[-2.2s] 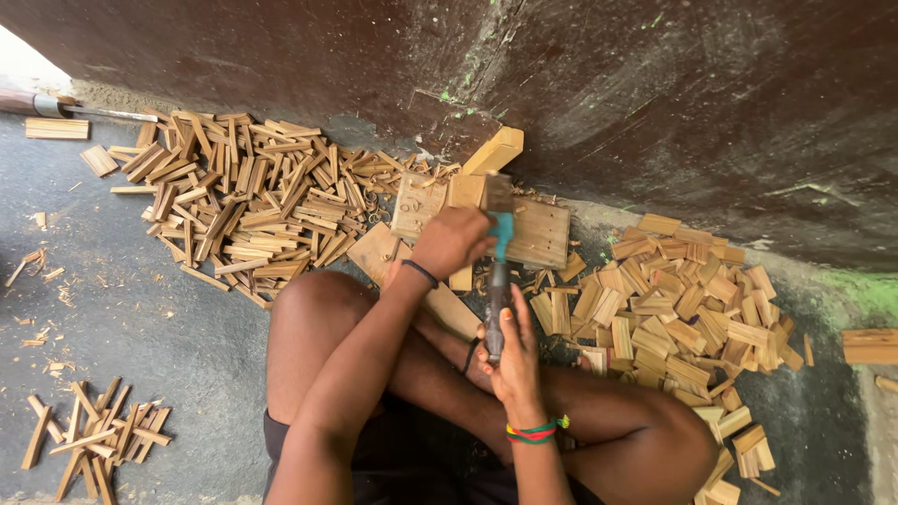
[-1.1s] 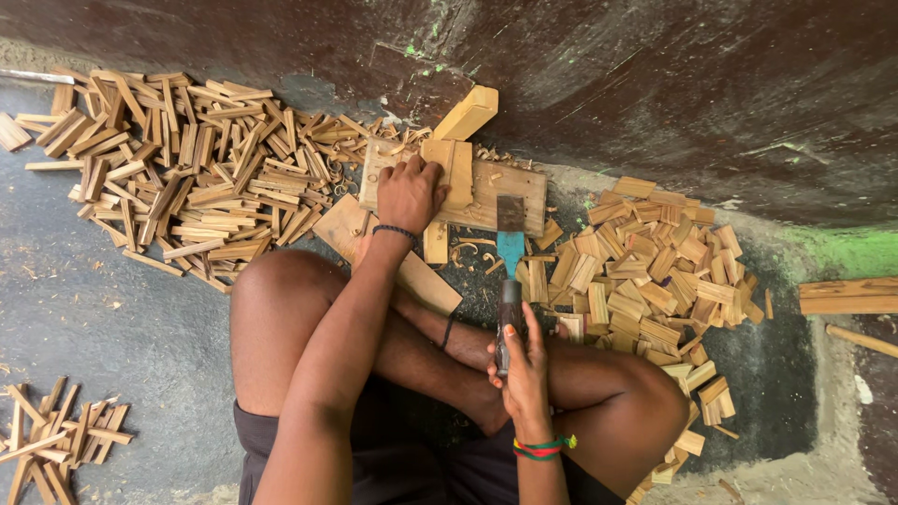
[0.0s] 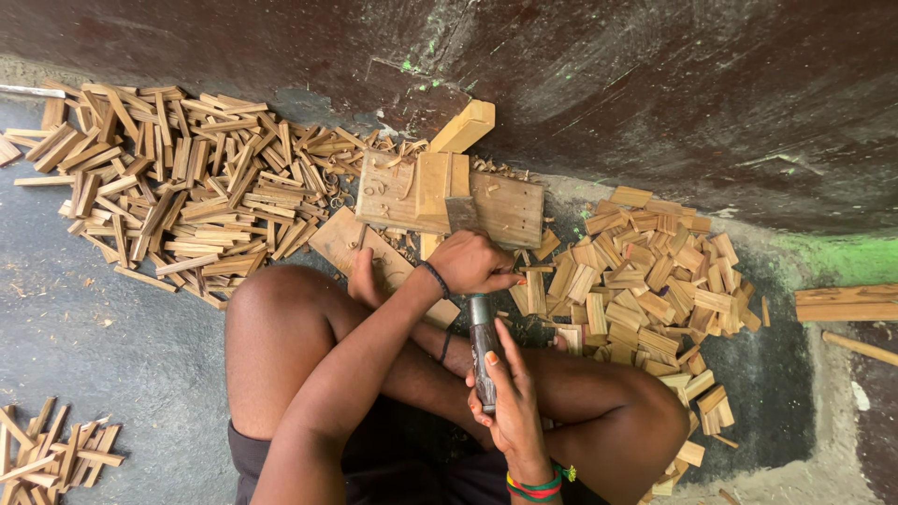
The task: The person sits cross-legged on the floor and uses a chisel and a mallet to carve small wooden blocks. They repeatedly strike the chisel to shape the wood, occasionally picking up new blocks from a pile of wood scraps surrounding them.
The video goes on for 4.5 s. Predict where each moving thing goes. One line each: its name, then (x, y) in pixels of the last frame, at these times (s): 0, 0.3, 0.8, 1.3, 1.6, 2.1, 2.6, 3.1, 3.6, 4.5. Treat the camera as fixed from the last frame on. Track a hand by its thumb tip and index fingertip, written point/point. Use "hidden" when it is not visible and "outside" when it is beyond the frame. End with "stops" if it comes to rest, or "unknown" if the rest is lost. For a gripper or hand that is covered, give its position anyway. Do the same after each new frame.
wide chisel with teal neck and dark handle: (477, 297) (477, 296) (472, 291) (468, 287) (467, 282) (464, 276) (463, 274) (464, 254) (469, 257) (467, 274)
left hand: (518, 282)/(494, 276) (517, 273)/(489, 272) (515, 270)/(483, 264) (511, 266)/(478, 261) (508, 263)/(478, 258) (508, 258)/(476, 252) (507, 257)/(477, 252) (503, 233)/(482, 231) (522, 248)/(500, 240) (509, 248)/(485, 252)
right hand: (492, 355)/(497, 322) (486, 356)/(496, 320) (471, 353)/(489, 316) (467, 347)/(484, 311) (465, 343)/(483, 308) (461, 335)/(481, 301) (459, 329)/(480, 297) (454, 303)/(475, 275) (472, 305)/(483, 274) (463, 331)/(481, 295)

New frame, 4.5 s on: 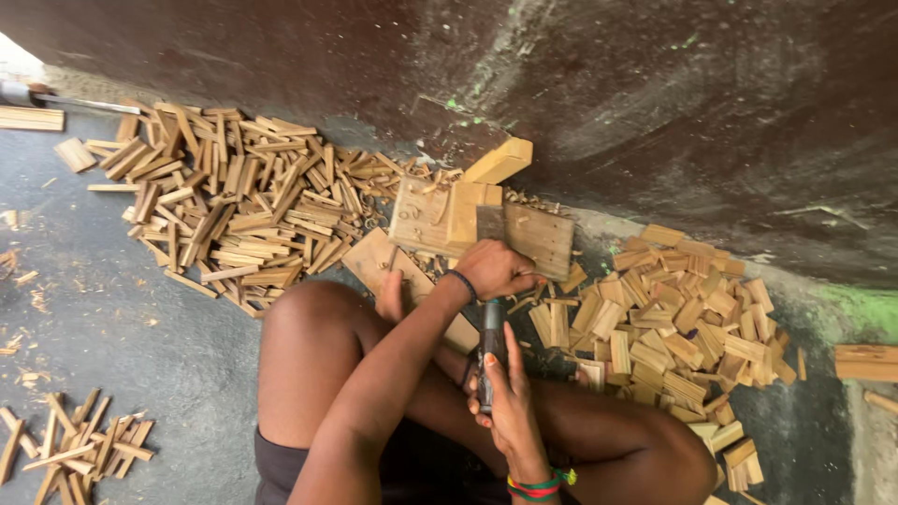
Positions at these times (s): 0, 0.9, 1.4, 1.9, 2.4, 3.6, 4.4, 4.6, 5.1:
wide chisel with teal neck and dark handle: (494, 302) (492, 278) (529, 319) (526, 319) (520, 331) (500, 318) (494, 301) (484, 284) (495, 281)
left hand: (536, 279)/(513, 281) (539, 256)/(521, 254) (478, 230)/(472, 197) (479, 232)/(475, 212) (531, 267)/(523, 221) (535, 296)/(510, 292) (528, 281)/(503, 277) (517, 267)/(509, 271) (542, 267)/(528, 258)
right hand: (487, 357)/(506, 322) (495, 323)/(506, 296) (523, 369)/(536, 344) (522, 366)/(535, 343) (524, 388)/(533, 358) (507, 375)/(515, 343) (496, 358)/(509, 325) (485, 340)/(501, 310) (503, 332)/(511, 303)

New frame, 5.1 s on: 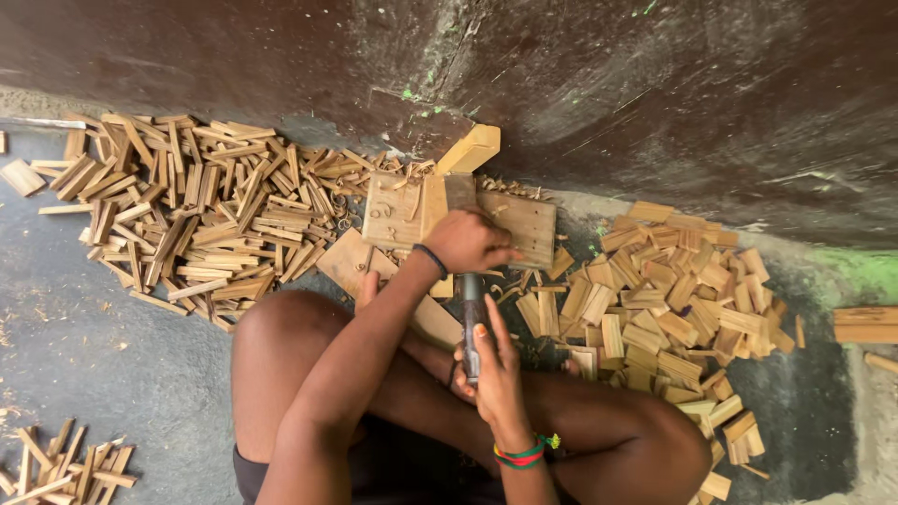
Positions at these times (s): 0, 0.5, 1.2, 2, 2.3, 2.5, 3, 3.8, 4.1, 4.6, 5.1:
wide chisel with teal neck and dark handle: (470, 275) (471, 316) (462, 304) (452, 269) (495, 280) (542, 299) (517, 317) stops
thin wooden stick: (449, 192) (449, 192) (449, 192) (449, 192) (449, 192) (449, 192) (451, 196) (407, 206) (391, 186) (378, 192) (372, 193)
left hand: (517, 257)/(503, 248) (520, 300)/(495, 298) (511, 288)/(485, 287) (505, 247)/(494, 245) (458, 259)/(448, 252) (441, 227)/(419, 202) (460, 222)/(425, 196) (405, 213)/(395, 204) (382, 208)/(372, 200) (358, 221)/(360, 209) (340, 220)/(342, 207)
right hand: (480, 328)/(488, 296) (486, 371)/(489, 337) (472, 359)/(479, 325) (449, 316)/(465, 287) (503, 334)/(502, 304) (539, 355)/(541, 326) (503, 364)/(523, 341) (494, 363)/(519, 337) stops

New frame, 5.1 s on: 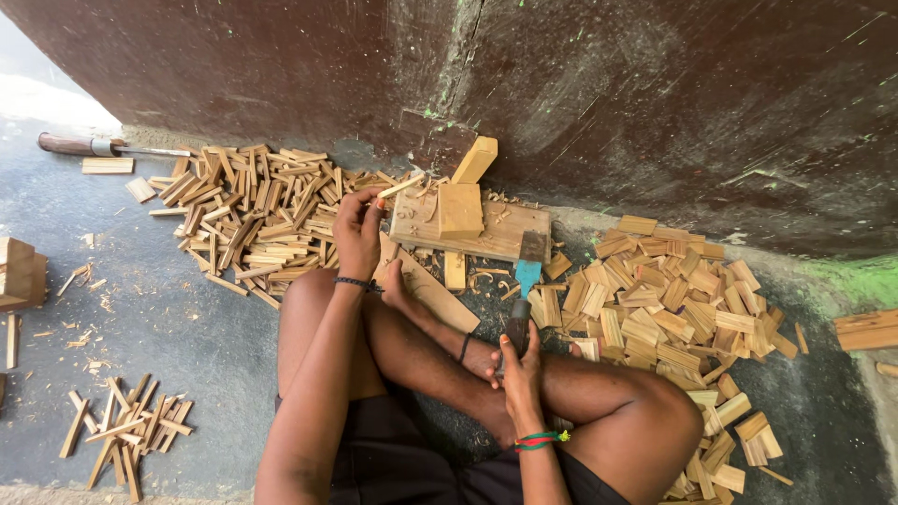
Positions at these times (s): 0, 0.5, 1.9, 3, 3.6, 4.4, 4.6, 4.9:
thin wooden stick: (401, 185) hidden (71, 399) hidden hidden hidden hidden hidden
left hand: (377, 202)/(379, 194) (269, 255)/(264, 241) (312, 199)/(306, 193) (462, 214)/(470, 213) (456, 215)/(451, 175) (478, 227)/(467, 181) (463, 222)/(455, 177) (472, 226)/(468, 177)

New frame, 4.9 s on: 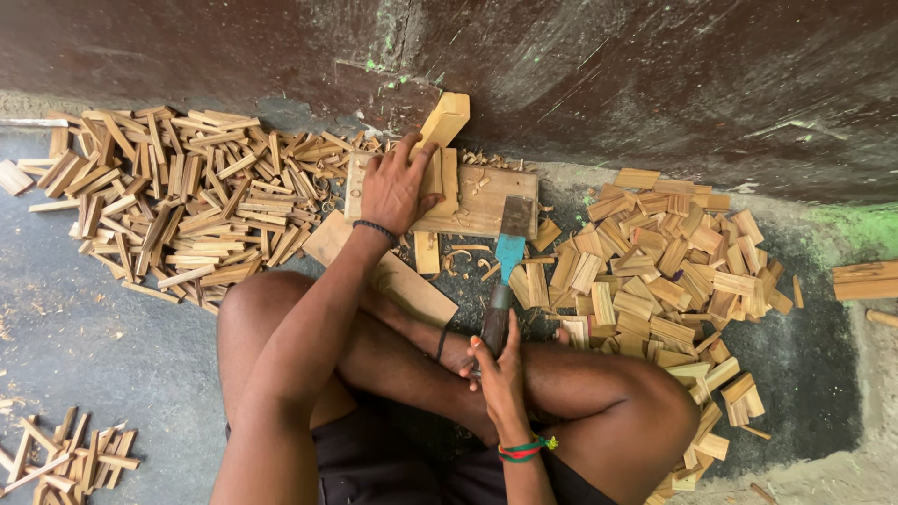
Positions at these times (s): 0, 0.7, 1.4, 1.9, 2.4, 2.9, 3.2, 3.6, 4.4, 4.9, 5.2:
wide chisel with teal neck and dark handle: (504, 283) (508, 298) (477, 299) (474, 299) (472, 299) (471, 297) (472, 297) (458, 292) (456, 267) (455, 288) (457, 261)
left hand: (440, 203)/(431, 142) (524, 296)/(522, 260) (522, 284)/(497, 280) (518, 282)/(494, 278) (516, 281)/(493, 279) (516, 278)/(492, 276) (513, 274)/(494, 272) (501, 268)/(486, 269) (497, 252)/(491, 252) (503, 265)/(482, 264) (506, 240)/(486, 241)
right hand: (473, 342)/(511, 311) (505, 356)/(525, 320) (499, 358)/(498, 328) (496, 356)/(496, 326) (493, 358)/(494, 327) (492, 356)/(493, 327) (491, 357)/(495, 326) (458, 357)/(480, 321) (444, 329)/(472, 293) (451, 342)/(474, 304) (452, 314)/(476, 281)

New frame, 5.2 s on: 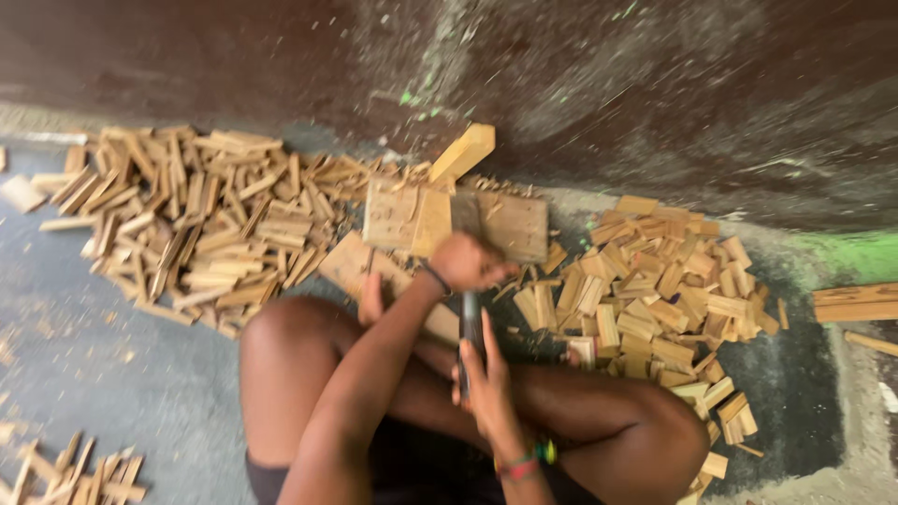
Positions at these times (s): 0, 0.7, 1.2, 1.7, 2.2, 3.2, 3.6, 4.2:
wide chisel with teal neck and dark handle: (470, 293) (469, 285) (507, 290) (515, 301) (491, 324) stops
thin wooden stick: hidden hidden hidden hidden hidden (509, 169) (454, 205) (453, 199)
left hand: (514, 274)/(493, 274) (468, 261)/(456, 238) (444, 268)/(439, 224) (438, 264)/(439, 237) (447, 267)/(434, 239) (453, 256)/(442, 233) (450, 258)/(439, 229) (447, 260)/(441, 225)
right hand: (463, 344)/(483, 312) (463, 337)/(480, 307) (499, 334)/(513, 311) (500, 348)/(521, 323) (544, 320)/(540, 306) (514, 193)/(507, 180) (466, 224)/(455, 206) (454, 232)/(452, 195)

